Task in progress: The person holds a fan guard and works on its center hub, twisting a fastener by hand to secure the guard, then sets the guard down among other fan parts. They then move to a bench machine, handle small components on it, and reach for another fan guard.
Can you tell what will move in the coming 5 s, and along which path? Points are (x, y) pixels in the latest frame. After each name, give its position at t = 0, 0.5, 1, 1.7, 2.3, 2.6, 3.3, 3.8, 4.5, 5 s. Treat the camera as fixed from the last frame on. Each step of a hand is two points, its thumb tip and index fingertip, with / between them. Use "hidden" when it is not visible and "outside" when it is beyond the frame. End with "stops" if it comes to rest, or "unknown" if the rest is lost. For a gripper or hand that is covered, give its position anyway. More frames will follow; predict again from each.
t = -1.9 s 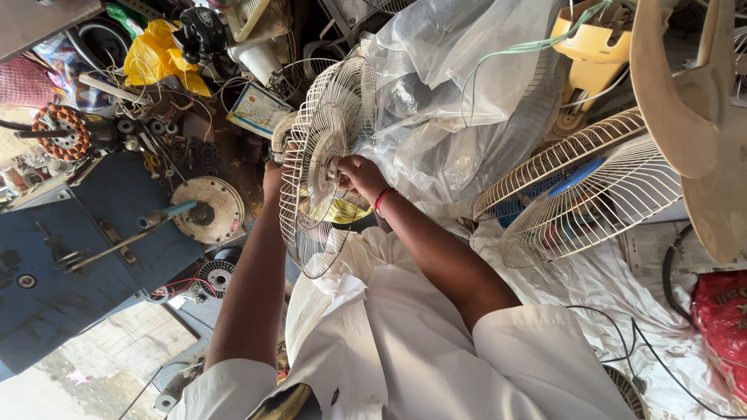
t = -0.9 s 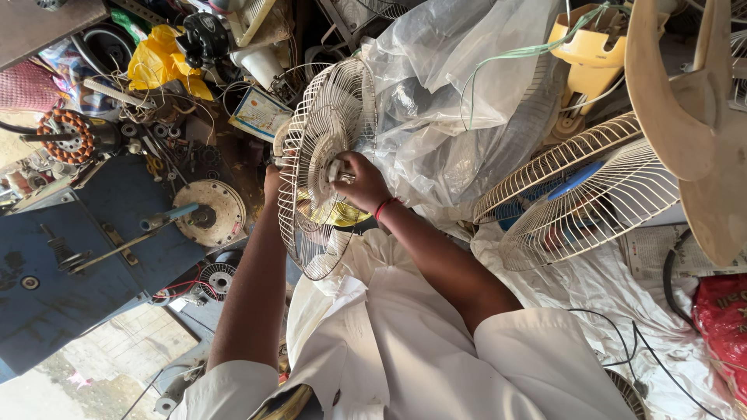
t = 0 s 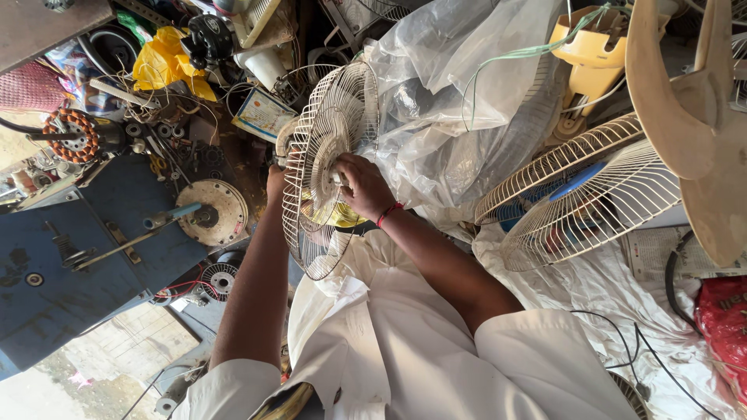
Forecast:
white wire fan guard: (330, 167) (329, 166) (329, 165) (332, 169) (333, 175) (336, 178) (325, 179) (310, 160) (310, 165) (305, 167)
white plastic guard lock nut: (338, 176) (378, 178) (368, 175) (369, 192) (370, 193) (363, 193) (339, 182) (327, 164) (324, 169) (314, 173)
cream fan motor housing: (291, 142) (291, 143) (294, 140) (296, 139) (300, 137) (303, 137) (297, 140) (278, 139) (278, 147) (273, 149)
left hand: (299, 148)/(285, 165) (299, 148)/(287, 165) (301, 145)/(296, 163) (299, 154)/(291, 166) (297, 162)/(291, 165) (298, 164)/(289, 166) (288, 172)/(284, 164) (268, 164)/(282, 160) (281, 167)/(288, 165) (281, 166)/(275, 162)
right hand: (340, 187)/(336, 166) (372, 185)/(380, 159) (362, 185)/(363, 160) (360, 170)/(358, 177) (355, 174)/(352, 183) (345, 176)/(345, 186) (327, 189)/(329, 181) (320, 173)/(321, 163) (315, 178)/(318, 167) (306, 182)/(307, 167)

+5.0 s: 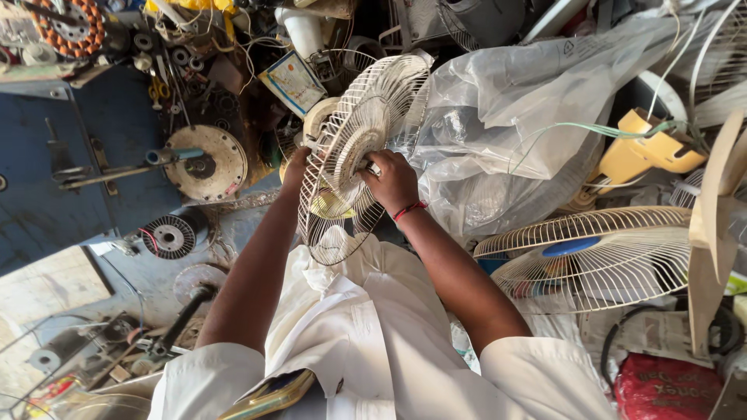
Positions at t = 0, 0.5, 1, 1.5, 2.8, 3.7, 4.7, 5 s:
white wire fan guard: (357, 156) (355, 161) (356, 164) (358, 164) (356, 174) (356, 169) (357, 161) (357, 160)
white plastic guard lock nut: (371, 167) (363, 169) (370, 176) (372, 191) (372, 180) (369, 179) (375, 168) (375, 168)
left hand: (331, 146)/(319, 139) (329, 152)/(311, 148) (327, 155)/(309, 150) (326, 159)/(311, 150) (327, 159)/(318, 147) (327, 145)/(314, 143) (331, 140)/(321, 155) (331, 132)/(313, 146)
right hand: (359, 173)/(366, 158) (352, 176)/(359, 161) (365, 181)/(364, 160) (370, 177)/(366, 171) (358, 179)/(359, 172) (358, 184)/(363, 172) (363, 176)/(371, 160) (361, 174)/(371, 155)

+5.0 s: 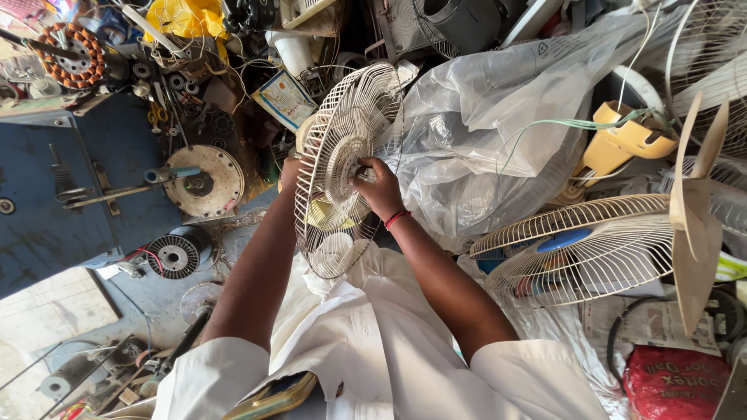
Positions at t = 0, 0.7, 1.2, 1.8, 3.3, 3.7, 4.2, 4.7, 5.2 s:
right hand: (349, 180)/(358, 162) (348, 195)/(365, 157) (352, 193)/(354, 160) (350, 194)/(360, 156) (346, 188)/(361, 160) (345, 189)/(358, 162) (351, 170)/(356, 184) (345, 197)/(361, 162) (355, 171)/(368, 165)

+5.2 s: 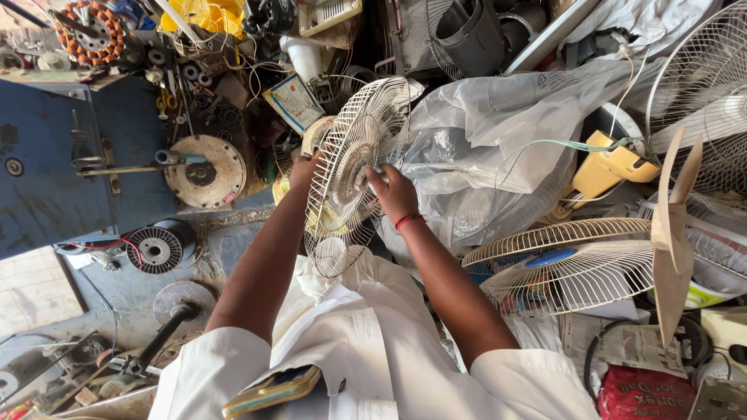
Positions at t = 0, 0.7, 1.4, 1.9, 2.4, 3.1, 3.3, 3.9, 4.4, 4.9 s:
right hand: (367, 171)/(378, 167) (360, 193)/(377, 162) (357, 192)/(369, 167) (357, 192)/(365, 166) (358, 199)/(370, 167) (360, 181)/(367, 174) (364, 169)/(366, 172) (364, 170)/(371, 168) (373, 167)/(366, 183) (355, 188)/(369, 169)

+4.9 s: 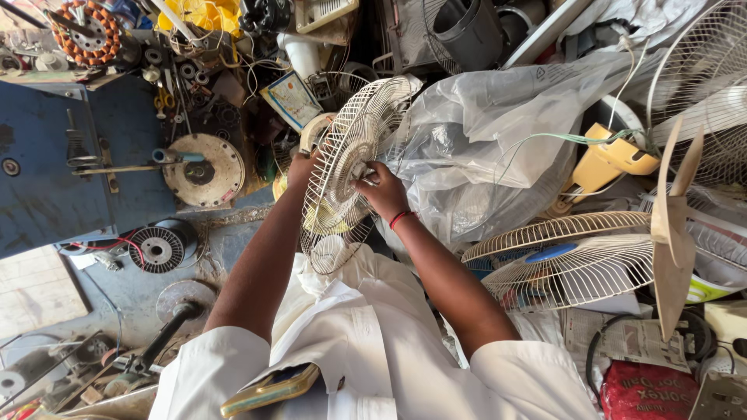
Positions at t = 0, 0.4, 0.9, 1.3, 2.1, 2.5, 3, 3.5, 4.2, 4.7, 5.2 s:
right hand: (353, 184)/(366, 165) (354, 198)/(366, 160) (353, 190)/(363, 159) (349, 184)/(361, 169) (358, 173)/(357, 188) (350, 195)/(363, 170) (352, 177)/(363, 174) (361, 165)/(358, 182) (353, 199)/(365, 167) stops

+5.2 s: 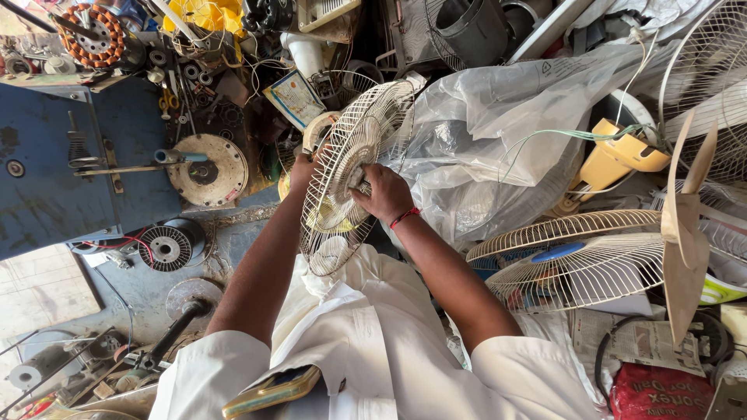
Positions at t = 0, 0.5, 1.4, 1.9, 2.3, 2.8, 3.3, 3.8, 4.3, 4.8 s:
left hand: (328, 146)/(310, 156) (326, 145)/(311, 154) (328, 142)/(312, 154) (326, 143)/(312, 149) (329, 144)/(313, 150) (326, 146)/(313, 153) (332, 141)/(328, 148) (332, 139)/(330, 146) (328, 142)/(319, 153) (325, 135)/(325, 146)
right hand: (351, 192)/(364, 171) (351, 182)/(364, 174) (354, 172)/(363, 174) (359, 168)/(363, 180) (360, 168)/(361, 183) (362, 164)/(358, 179) (353, 190)/(359, 154) (350, 180)/(361, 153) (350, 177)/(365, 158) (352, 173)/(367, 161)

